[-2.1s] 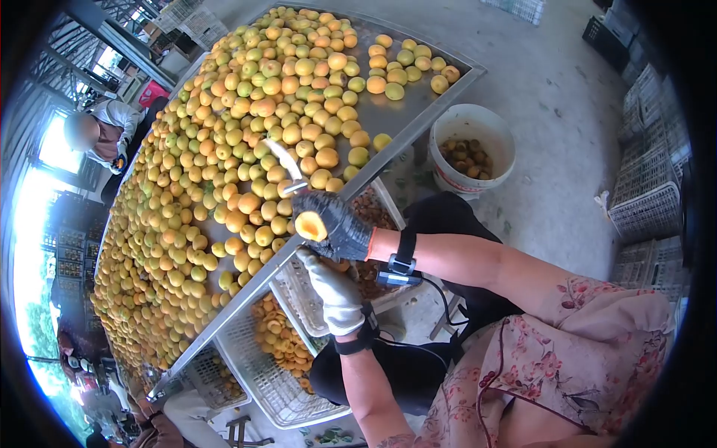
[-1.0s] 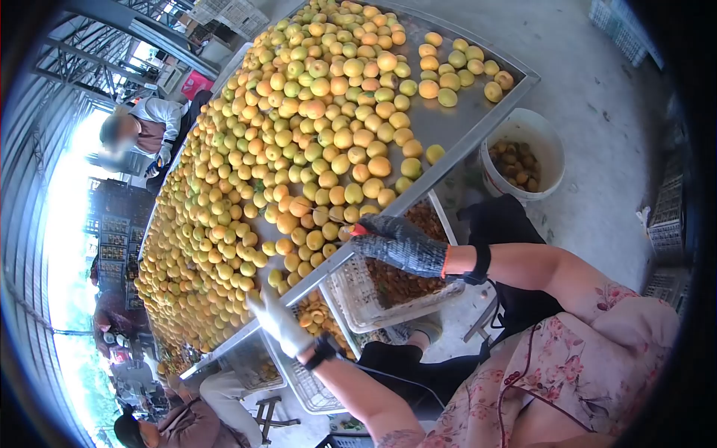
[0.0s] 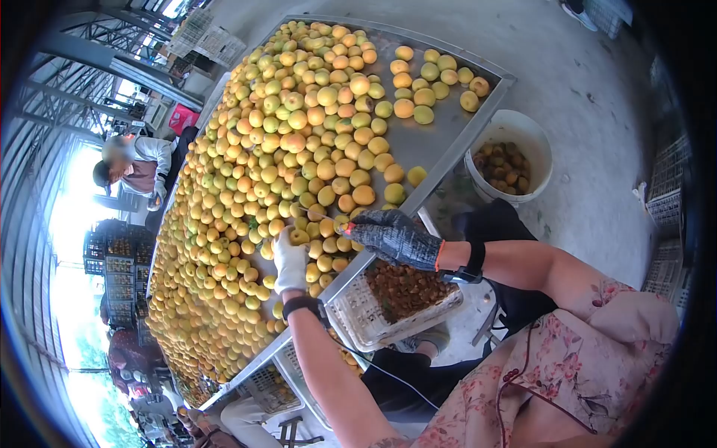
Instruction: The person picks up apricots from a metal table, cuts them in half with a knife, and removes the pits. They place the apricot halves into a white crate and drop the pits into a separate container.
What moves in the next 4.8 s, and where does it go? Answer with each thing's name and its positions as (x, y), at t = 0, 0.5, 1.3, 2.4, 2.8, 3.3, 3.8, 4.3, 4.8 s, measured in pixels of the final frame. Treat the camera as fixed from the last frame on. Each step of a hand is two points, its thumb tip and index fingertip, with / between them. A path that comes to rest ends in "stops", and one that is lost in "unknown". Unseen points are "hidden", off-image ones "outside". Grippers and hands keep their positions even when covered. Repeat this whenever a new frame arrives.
curved knife with red handle: (339, 226) (330, 280) (331, 306) (336, 309) (328, 309) (328, 307) (332, 302) (332, 294) (337, 293)
yellow apricot: (298, 236) (323, 294) (313, 310) (314, 313) (310, 310) (306, 304) (309, 299) (307, 293) (304, 294)
left hand: (301, 246)/(291, 227) (335, 312)/(309, 279) (323, 327)/(300, 298) (312, 328)/(307, 303) (302, 325)/(307, 298) (294, 319)/(307, 293) (299, 316)/(306, 288) (312, 302)/(300, 285) (291, 311)/(305, 284)
right hand: (352, 232)/(349, 237) (352, 290)/(342, 280) (347, 311)/(339, 302) (351, 314)/(345, 303) (341, 317)/(341, 307) (341, 311)/(346, 302) (345, 308)/(349, 298) (347, 299)/(350, 291) (351, 296)/(355, 288)

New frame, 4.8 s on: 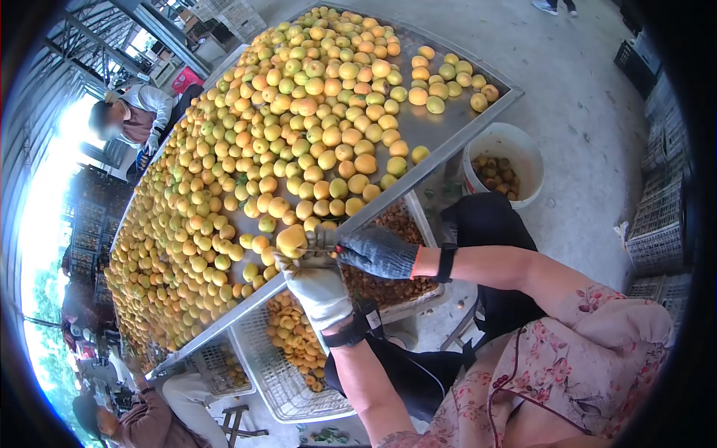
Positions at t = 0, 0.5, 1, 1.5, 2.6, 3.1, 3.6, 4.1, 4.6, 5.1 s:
curved knife with red handle: (326, 249) (343, 197) (322, 221) (308, 230) (325, 278) (324, 234) (321, 227) (348, 167) (349, 164) (363, 163)
yellow apricot: (292, 241) (341, 227) (336, 251) (310, 277) (290, 279) (254, 318) hidden hidden hidden hidden
apricot half: hidden hidden hidden (336, 270) hidden (349, 272) (327, 261) (355, 258) stops
left hand: (274, 256)/(296, 230) (347, 232)/(333, 222) (314, 245)/(341, 240) (287, 280)/(310, 262) (277, 296)/(282, 262) (245, 326)/(250, 309) (324, 264)/(323, 253) (328, 251)/(346, 248) (336, 249)/(336, 234) (332, 247)/(340, 234)
right hand: (341, 254)/(346, 248) (339, 213)/(341, 218) (326, 226)/(328, 220) (311, 245)/(316, 254) (339, 287)/(342, 274) (332, 258)/(330, 257) (320, 232)/(326, 229) (334, 200)/(332, 198) (340, 191)/(332, 184) (357, 168)/(357, 198)

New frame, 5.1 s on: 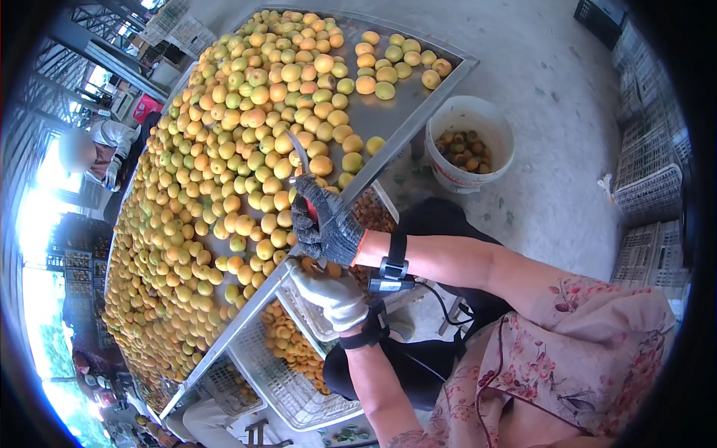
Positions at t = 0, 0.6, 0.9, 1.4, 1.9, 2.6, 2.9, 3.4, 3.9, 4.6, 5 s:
curved knife with red handle: (306, 172) (280, 194) (274, 215) (272, 247) (276, 283) (281, 280) (279, 281) (279, 274) (282, 264) stops
yellow apricot: hidden hidden hidden (229, 271) (254, 285) (258, 281) (255, 276) (257, 271) (266, 264) (263, 261) (261, 260)
left hand: (293, 262)/(302, 247) (251, 294)/(268, 290) (228, 278)/(219, 282) (217, 282)/(224, 262) (256, 298)/(245, 277) (256, 287)/(256, 273) (244, 289)/(256, 266) (246, 282)/(256, 263) (257, 273)/(270, 252) (254, 272)/(261, 248) (247, 276)/(261, 255)
right hand: (301, 179)/(306, 210) (286, 208)/(275, 211) (284, 220)/(279, 227) (286, 250)/(282, 248) (292, 286)/(286, 277) (298, 285)/(295, 278) (296, 285)/(292, 278) (291, 279)/(296, 276) (296, 273)/(295, 269) (298, 269)/(301, 269) (297, 271)/(302, 268)

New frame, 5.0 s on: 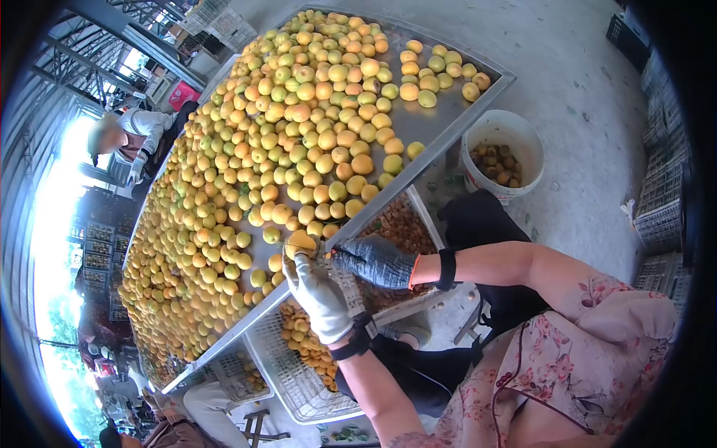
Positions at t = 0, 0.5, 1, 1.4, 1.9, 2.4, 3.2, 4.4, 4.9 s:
curved knife with red handle: (323, 253) (334, 252) (336, 209) (329, 189) (241, 241) (295, 182) (347, 156) (332, 293) (330, 250)
yellow apricot: (300, 245) (255, 274) (285, 267) (309, 261) (310, 285) (325, 276) (340, 241) hidden hidden
apricot half: hidden hidden hidden (339, 224) (272, 276) hidden hidden hidden hidden
left hand: (286, 259)/(300, 241) (245, 289)/(262, 260) (333, 242)/(335, 235) (285, 260)/(317, 248) (287, 285)/(306, 267) (296, 271)/(316, 265) (343, 229)/(330, 230) (321, 271)/(324, 257) (267, 271)/(256, 267)
right hand: (335, 259)/(338, 258) (347, 256)/(344, 250) (329, 224)/(337, 228) (330, 208)/(316, 204) (254, 258)/(244, 258) (294, 204)/(287, 212) (338, 165)/(339, 179) (337, 276)/(336, 269) (343, 261)/(344, 246)

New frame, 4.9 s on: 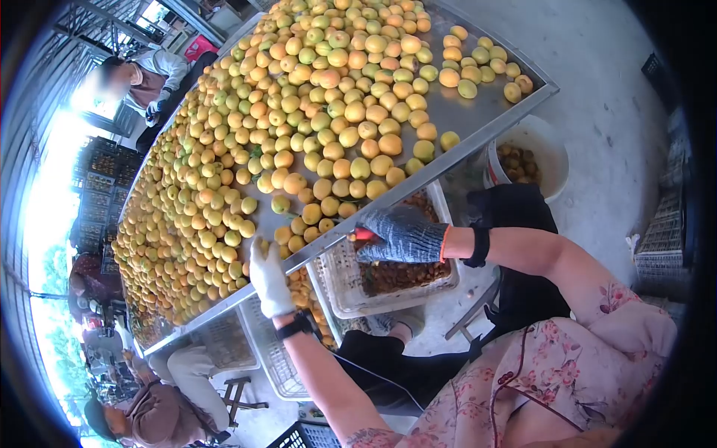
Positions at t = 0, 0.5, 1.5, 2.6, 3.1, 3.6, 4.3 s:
curved knife with red handle: (348, 234) (337, 233) (323, 247) (324, 255) (326, 238) (328, 241) (330, 234)
yellow apricot: (262, 248) (265, 240) (300, 245) (319, 236) (298, 236) (298, 235) (310, 230)
left hand: (274, 245)/(261, 239) (256, 257)/(261, 234) (293, 257)/(296, 237) (293, 243)/(319, 218) (284, 256)/(287, 225) (287, 252)/(291, 226) (302, 237)/(308, 219)
right hand: (361, 248)/(364, 231) (356, 240)/(345, 229) (339, 254)/(339, 251) (338, 263)/(335, 256) (341, 250)/(345, 245) (340, 249)/(341, 248) (342, 241)/(349, 246)

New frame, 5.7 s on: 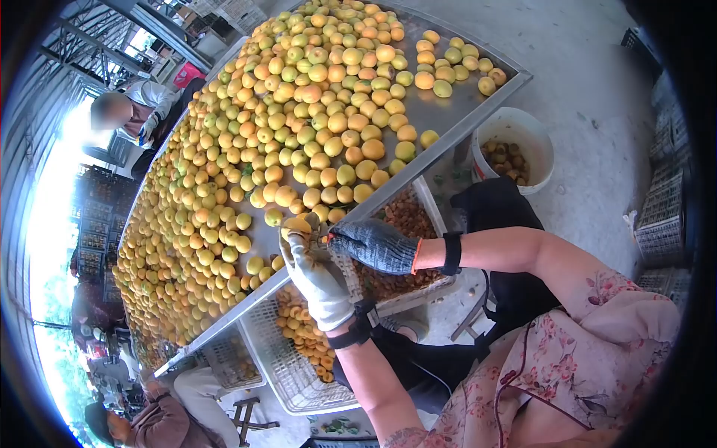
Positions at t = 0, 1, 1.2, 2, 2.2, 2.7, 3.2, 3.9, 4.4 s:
curved knife with red handle: (319, 239) (332, 192) (322, 207) (321, 207) (311, 224) (323, 231) (367, 225) (362, 242) (378, 215)
yellow apricot: (296, 231) hidden hidden (259, 316) hidden hidden hidden hidden hidden
apricot half: hidden hidden hidden (339, 243) (330, 259) (311, 268) (297, 270) (343, 249) (320, 269)
left hand: (282, 240)/(296, 221) (327, 224)/(332, 212) (321, 228)/(337, 208) (238, 322)/(257, 300) (256, 312)/(257, 292) (285, 269)/(314, 254) (277, 271)/(297, 268) (351, 243)/(354, 234) (286, 260)/(315, 253)
right hand: (334, 242)/(338, 241) (328, 209)/(345, 210) (326, 223)/(342, 214) (326, 217)/(319, 229) (314, 233)/(312, 249) (324, 233)/(323, 245) (371, 228)/(373, 250) (380, 247)/(378, 260) (390, 217)/(396, 216)

